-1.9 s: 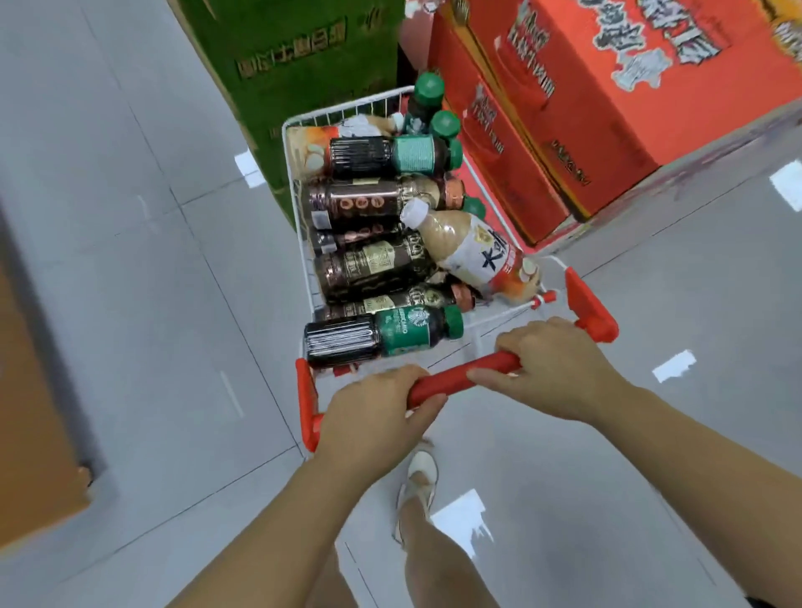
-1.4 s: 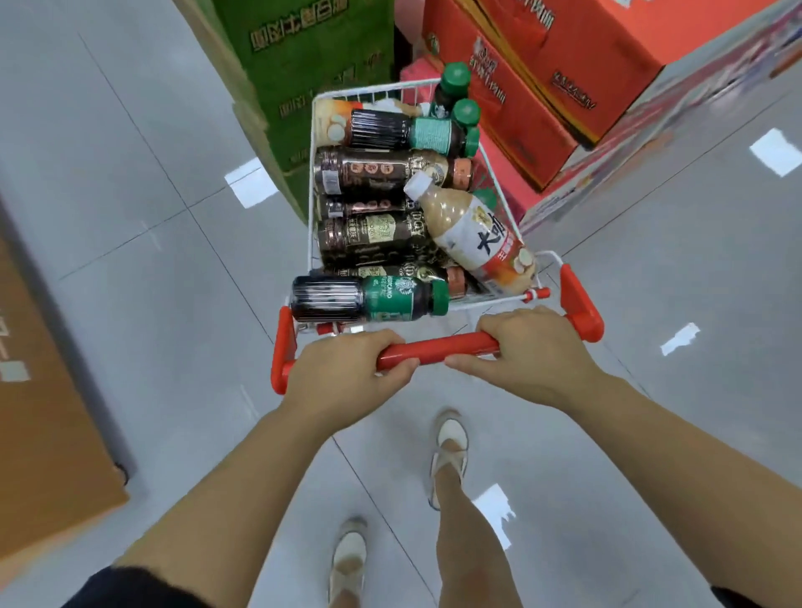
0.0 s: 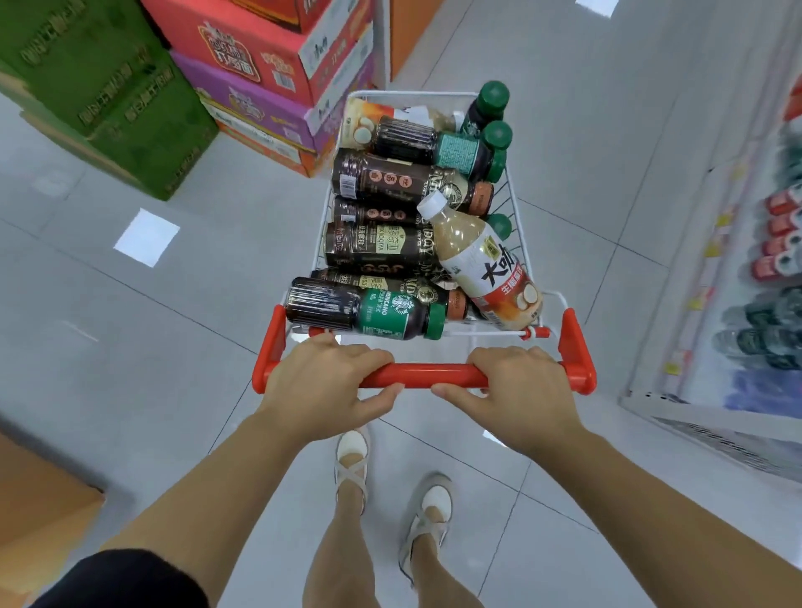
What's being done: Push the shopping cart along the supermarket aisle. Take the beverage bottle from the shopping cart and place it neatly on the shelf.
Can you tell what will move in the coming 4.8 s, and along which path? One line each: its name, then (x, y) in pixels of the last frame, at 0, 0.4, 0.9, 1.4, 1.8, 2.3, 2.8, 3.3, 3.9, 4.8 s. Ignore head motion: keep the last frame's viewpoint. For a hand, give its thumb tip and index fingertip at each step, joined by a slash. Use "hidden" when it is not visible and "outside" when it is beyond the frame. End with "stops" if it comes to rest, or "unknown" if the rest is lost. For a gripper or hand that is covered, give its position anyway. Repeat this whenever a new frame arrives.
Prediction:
white wire shopping cart with red handle: (426, 238) (551, 167) (709, 64) outside outside outside outside outside outside outside
beige coconut latte bottle with white cap: (482, 263) (603, 201) (751, 98) outside outside outside outside outside outside outside
dark coffee bottle with copper cap: (410, 183) (560, 109) (722, 9) outside outside outside outside outside outside outside
Starbucks Americano bottle with green cap: (366, 310) (475, 219) (619, 112) (714, 23) outside outside outside outside outside outside
dark coffee bottle with copper cap: (391, 243) (510, 173) (648, 80) (733, 3) outside outside outside outside outside outside
Starbucks Americano bottle with green cap: (440, 149) (588, 95) (733, 14) outside outside outside outside outside outside outside
dark coffee bottle with copper cap: (391, 285) (501, 208) (641, 114) (725, 29) outside outside outside outside outside outside
beige coconut latte bottle with white cap: (382, 122) (538, 55) outside outside outside outside outside outside outside outside
left hand: (400, 380)/(387, 369) (499, 282)/(486, 273) (636, 167)/(615, 168) (733, 69)/(705, 78) outside/(770, 9) outside outside outside outside outside
right hand: (438, 385)/(471, 382) (522, 294)/(553, 321) (664, 175)/(691, 208) (760, 76)/(786, 109) outside outside outside outside outside outside

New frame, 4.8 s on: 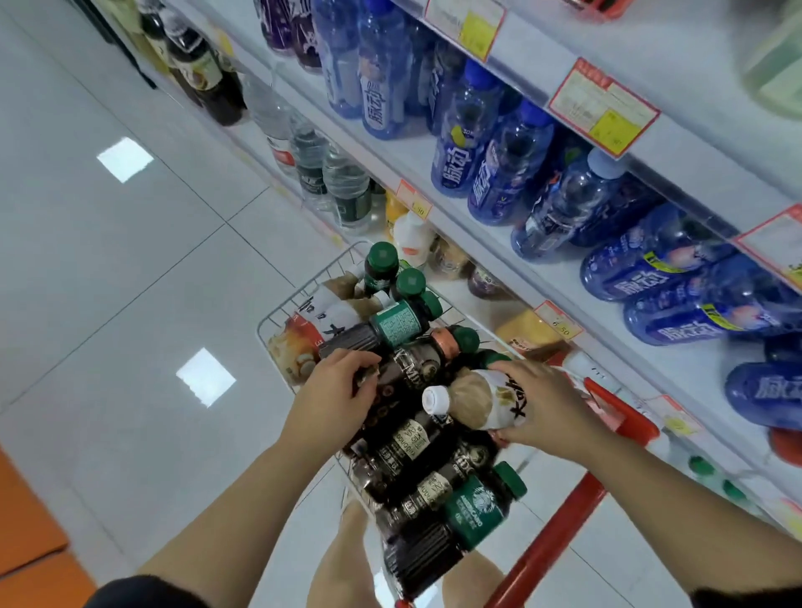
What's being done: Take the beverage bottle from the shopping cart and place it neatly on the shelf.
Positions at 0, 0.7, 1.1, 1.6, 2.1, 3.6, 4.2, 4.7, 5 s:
beige coconut latte bottle with white cap: (491, 401) (529, 429) (572, 428) outside hidden hidden hidden hidden hidden
dark coffee bottle with copper cap: (403, 372) (413, 384) (422, 388) hidden hidden hidden hidden hidden hidden
left hand: (374, 371)/(380, 353) (403, 410)/(400, 346) (416, 419)/(401, 355) outside unknown
right hand: (493, 432)/(485, 363) (494, 435)/(538, 423) (525, 427)/(563, 417) outside unknown

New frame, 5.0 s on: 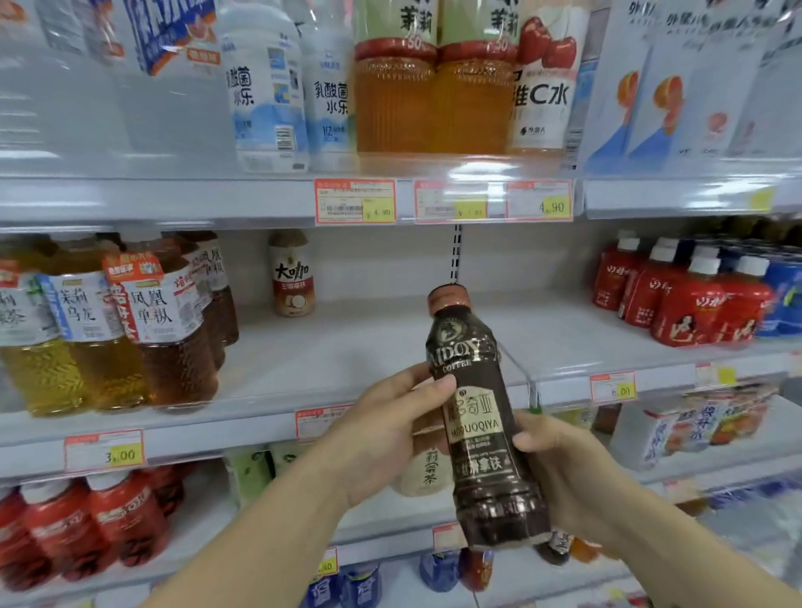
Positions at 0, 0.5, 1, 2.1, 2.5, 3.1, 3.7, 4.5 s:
dark coffee bottle with copper cap: (480, 420) (547, 344) (499, 268) (490, 256) stops
left hand: (464, 385)/(467, 376) (506, 322)/(493, 311) (440, 338)/(436, 328) (446, 334)/(450, 322) (375, 482)/(386, 468) outside outside outside
right hand: (520, 467)/(459, 438) (546, 332)/(530, 347) (492, 269)/(499, 265) (486, 295)/(490, 284) (404, 489)/(401, 489) outside outside outside

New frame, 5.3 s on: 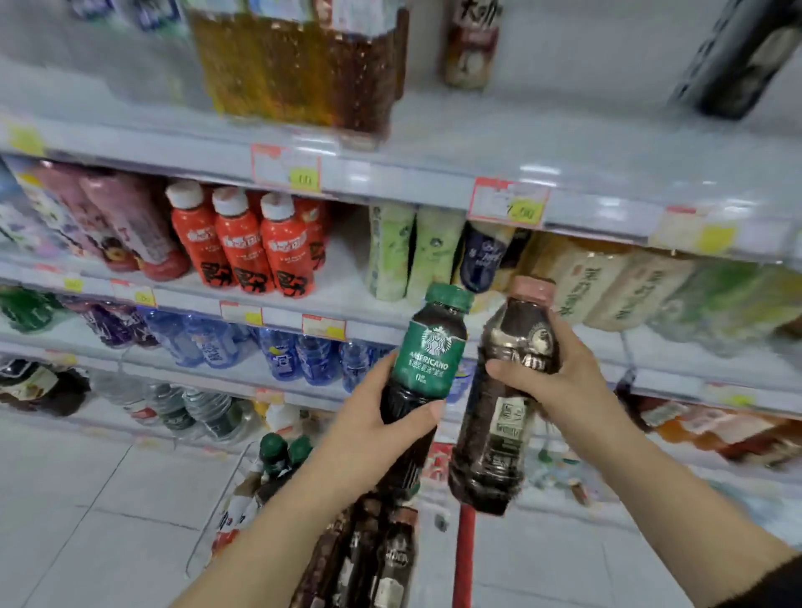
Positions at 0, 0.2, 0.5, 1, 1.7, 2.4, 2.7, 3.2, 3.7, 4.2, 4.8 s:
Starbucks Americano bottle with green cap: (420, 386) (578, 291) (786, 124) (794, 56) (743, 66) (723, 80) (757, 56) (742, 74) stops
dark coffee bottle with copper cap: (508, 395) (700, 318) outside outside outside outside outside stops
Starbucks Americano bottle with green cap: (304, 467) (304, 467) (304, 467) (304, 467) (304, 467) (304, 467) (304, 467) (304, 467) (304, 467) (304, 466) (327, 485)
left hand: (449, 406)/(437, 359) (615, 300)/(577, 250) outside/(783, 141) outside/(793, 17) (744, 129)/(721, 82) (730, 137)/(709, 94) (764, 137)/(741, 77) (444, 332)/(453, 310) (272, 546)/(282, 531) (287, 490)/(280, 453) (326, 516)/(308, 508)
right hand: (483, 367)/(509, 317) (659, 270)/(644, 233) outside outside (793, 103)/outside (787, 104)/outside outside (486, 374)/(479, 365) (384, 537)/(412, 490) (370, 551)/(406, 479) (368, 560)/(396, 521)

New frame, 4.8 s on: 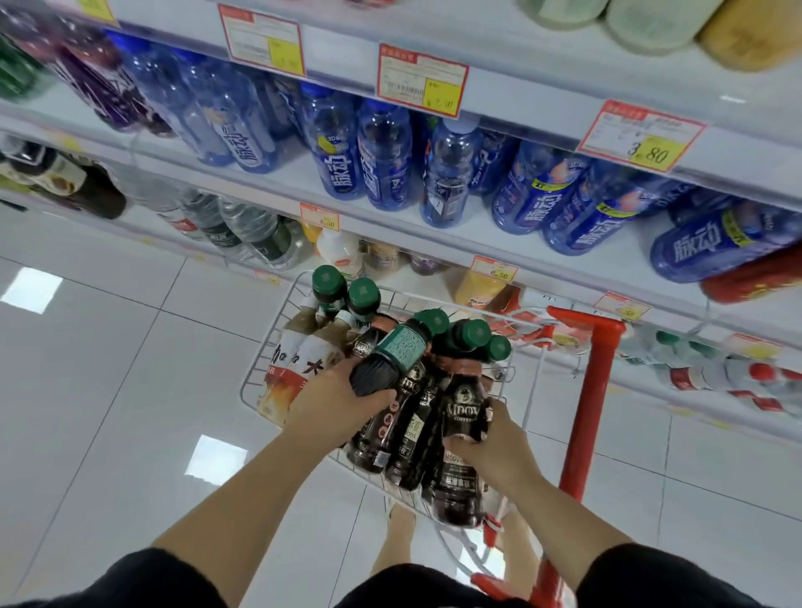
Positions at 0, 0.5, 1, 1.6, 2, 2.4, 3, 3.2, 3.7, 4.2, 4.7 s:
Starbucks Americano bottle with green cap: (399, 352) outside hidden hidden hidden hidden hidden hidden hidden hidden hidden
dark coffee bottle with copper cap: (461, 441) outside hidden hidden hidden hidden hidden hidden hidden hidden hidden
left hand: (394, 387)/(371, 372) outside unknown
right hand: (442, 438)/(476, 397) outside unknown

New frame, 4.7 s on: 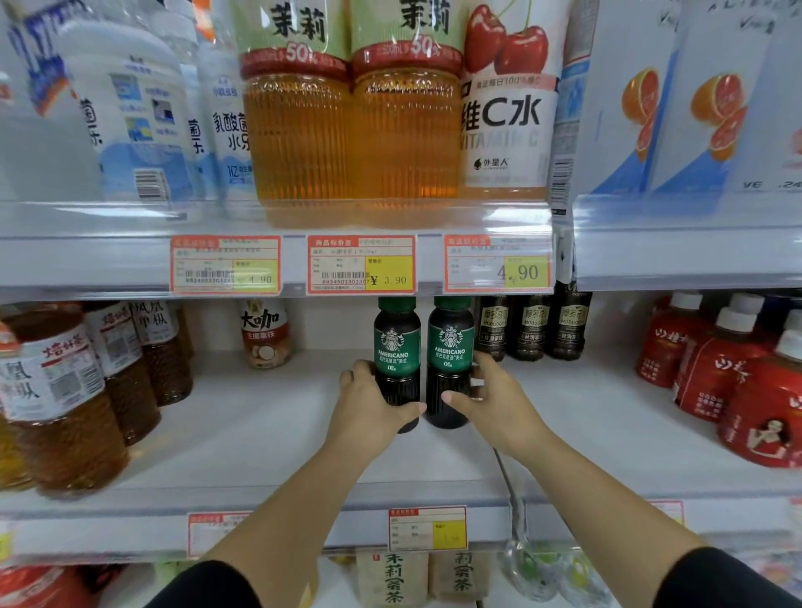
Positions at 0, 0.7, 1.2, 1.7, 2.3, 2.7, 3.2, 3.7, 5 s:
Starbucks Americano bottle with green cap: (397, 361) (403, 357) (407, 344) stops
beige coconut latte bottle with white cap: hidden hidden hidden hidden outside outside outside outside (278, 358)
dark coffee bottle with copper cap: hidden hidden hidden outside outside outside outside outside (174, 485)
left hand: (421, 399)/(381, 365) (410, 397)/(392, 353) (387, 402)/(377, 345) outside outside outside outside outside (275, 395)/(259, 351)
right hand: (443, 389)/(451, 348) (441, 384)/(450, 346) (431, 395)/(450, 340) outside outside outside outside outside (283, 408)/(299, 394)

